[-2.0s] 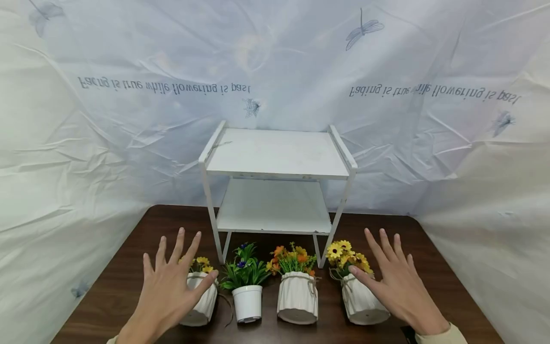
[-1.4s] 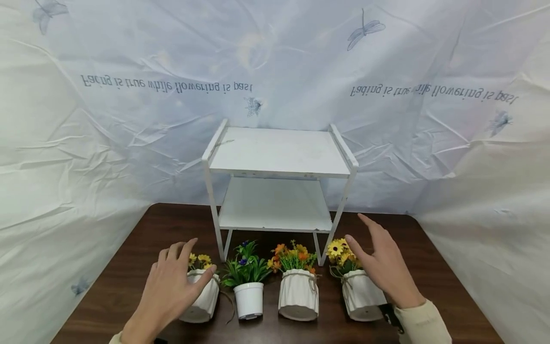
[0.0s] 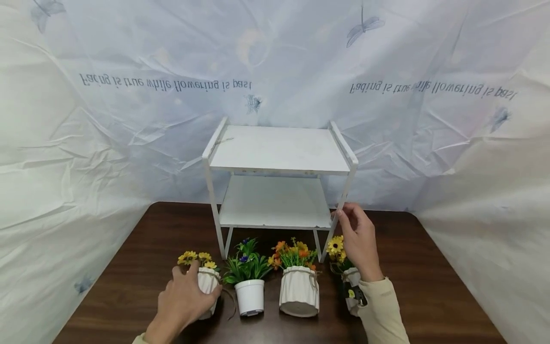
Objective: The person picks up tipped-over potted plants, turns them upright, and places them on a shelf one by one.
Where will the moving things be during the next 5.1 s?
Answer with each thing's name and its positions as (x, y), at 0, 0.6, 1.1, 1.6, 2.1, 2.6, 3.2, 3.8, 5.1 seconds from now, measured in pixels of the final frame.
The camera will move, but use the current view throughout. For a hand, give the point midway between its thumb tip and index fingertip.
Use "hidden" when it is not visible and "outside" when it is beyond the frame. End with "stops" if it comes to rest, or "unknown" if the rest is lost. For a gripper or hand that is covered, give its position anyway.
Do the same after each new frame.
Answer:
white ribbed pot with a few yellow flowers: (204, 284) (202, 285) (202, 284) (203, 284) (205, 280) (212, 266) (228, 246) (245, 229) (261, 201)
left hand: (209, 275) (206, 280) (206, 287) (209, 291) (212, 290) (220, 283) (238, 262) (254, 245) (269, 211)

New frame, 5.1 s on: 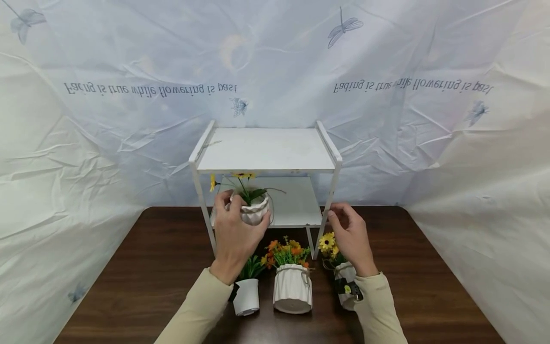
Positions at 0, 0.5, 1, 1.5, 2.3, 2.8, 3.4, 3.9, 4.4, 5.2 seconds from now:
white ribbed pot with a few yellow flowers: (251, 202) (250, 190) (251, 186) (251, 187) (247, 191) stops
left hand: (259, 212) (256, 191) (253, 177) (254, 186) (248, 197) (245, 228) (251, 269) (253, 284) (255, 289) (254, 295)

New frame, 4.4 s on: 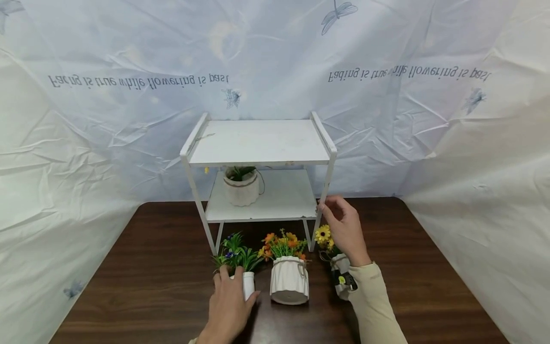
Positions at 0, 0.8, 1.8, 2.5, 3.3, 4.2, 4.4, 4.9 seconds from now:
small white pot with purple flowers: (241, 271) (241, 271) (240, 270) (241, 265) (253, 251) (267, 226) (271, 217) (277, 207)
left hand: (251, 283) (250, 288) (248, 291) (244, 289) (257, 275) (272, 249) (275, 241) (282, 228)

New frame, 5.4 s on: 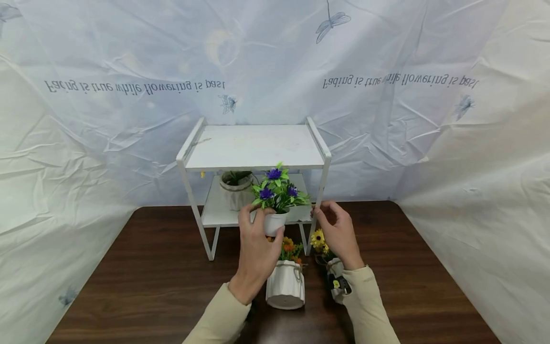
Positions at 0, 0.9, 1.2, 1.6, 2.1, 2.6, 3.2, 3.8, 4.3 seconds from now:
small white pot with purple flowers: (276, 203) (278, 194) (279, 192) (279, 190) (281, 188) (283, 188) (285, 184) stops
left hand: (280, 222) (283, 208) (283, 204) (283, 201) (283, 198) (284, 197) (290, 194) (287, 198) (286, 208)

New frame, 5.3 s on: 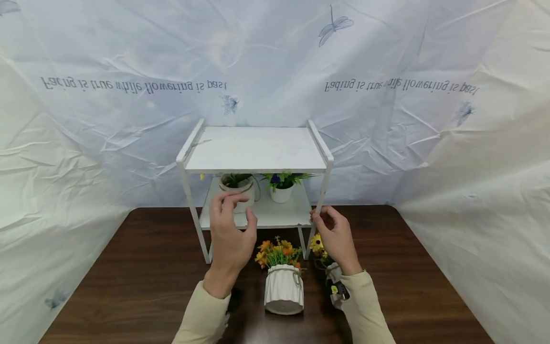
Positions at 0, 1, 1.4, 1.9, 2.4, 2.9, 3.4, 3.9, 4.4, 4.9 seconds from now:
left hand: (249, 204) (186, 195) (195, 203) (195, 212) stops
right hand: (314, 216) (312, 214) (314, 213) (320, 211) (324, 211) (328, 221) (331, 244) (334, 265) (339, 273) (340, 276)

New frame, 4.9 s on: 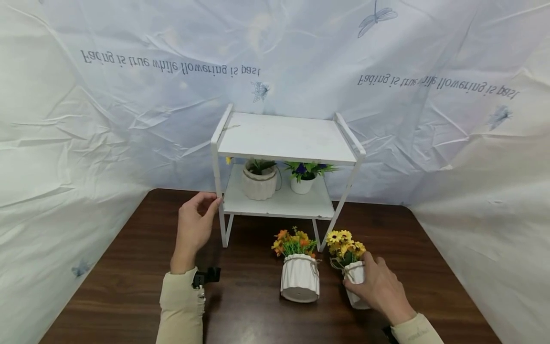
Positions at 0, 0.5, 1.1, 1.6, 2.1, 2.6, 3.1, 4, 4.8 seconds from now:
white ribbed pot with dense yellow flowers: (354, 269) (354, 266) (353, 257) (355, 249) (362, 239) (370, 229) (378, 218) (385, 200) (394, 182)
right hand: (357, 271) (358, 270) (356, 266) (357, 260) (365, 251) (376, 241) (379, 229) (384, 207) (389, 182)

